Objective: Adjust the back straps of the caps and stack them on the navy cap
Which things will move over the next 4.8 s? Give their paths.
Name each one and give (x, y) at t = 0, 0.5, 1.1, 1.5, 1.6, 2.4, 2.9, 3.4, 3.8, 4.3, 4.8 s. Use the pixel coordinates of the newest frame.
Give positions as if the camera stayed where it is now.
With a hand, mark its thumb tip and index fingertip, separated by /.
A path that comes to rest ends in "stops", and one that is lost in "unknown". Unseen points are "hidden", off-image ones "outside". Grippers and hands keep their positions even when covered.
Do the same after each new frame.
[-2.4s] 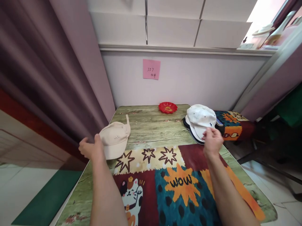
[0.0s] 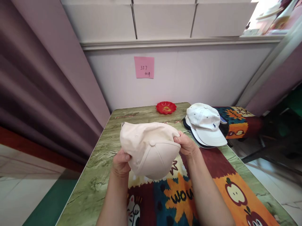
beige baseball cap: (150, 149) (152, 147) (153, 136) stops
left hand: (130, 151)/(131, 142) (128, 135)/(131, 133) (140, 141)/(142, 137) (147, 143)/(144, 135) (148, 143)/(145, 134) (146, 138)/(146, 133) (149, 138)/(147, 133) (150, 138)/(147, 132) (147, 136)/(144, 136) (148, 137)/(145, 136) (150, 137)/(147, 137)
right hand: (174, 140)/(167, 138) (172, 141)/(166, 134) (170, 139)/(166, 135) (158, 138)/(161, 136) (157, 139)/(160, 137) (166, 129)/(165, 129) (167, 127)/(165, 124) (162, 130)/(161, 132) (163, 128)/(163, 129) (158, 135)/(156, 135) (158, 136)/(156, 137)

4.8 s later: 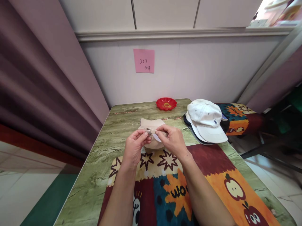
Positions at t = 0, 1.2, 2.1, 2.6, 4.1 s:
right hand: (158, 132)/(156, 134) (164, 128)/(162, 130) (157, 133)/(156, 134) (157, 133)/(156, 134) (161, 134)/(158, 134)

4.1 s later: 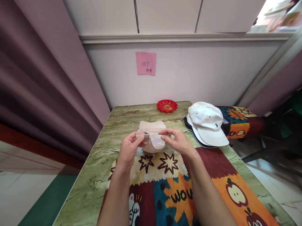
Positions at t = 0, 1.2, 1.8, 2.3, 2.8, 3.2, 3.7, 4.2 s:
left hand: (146, 136)/(145, 137) (152, 138)/(151, 135) (148, 141)/(146, 143) (144, 141)/(142, 141) (144, 141)/(144, 138) (145, 142)/(145, 140) stops
right hand: (163, 136)/(159, 136) (161, 138)/(161, 145) (153, 140)/(153, 142) (159, 137)/(157, 138) (161, 134)/(159, 139) (158, 138)/(160, 142) (152, 139)/(154, 144) (154, 139)/(156, 143)

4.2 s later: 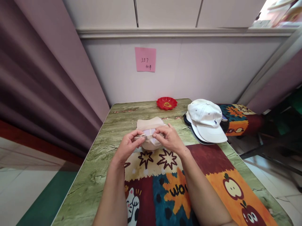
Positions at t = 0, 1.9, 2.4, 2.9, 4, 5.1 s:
beige baseball cap: (151, 132) (152, 139) (154, 144) (152, 140) (205, 114) (205, 118)
left hand: (146, 138)/(145, 137) (130, 129)/(128, 127) (134, 129)/(139, 127) (123, 128)/(137, 122) (154, 136)/(156, 137) (159, 141)/(159, 141)
right hand: (153, 135)/(155, 139) (174, 122)/(169, 121) unknown

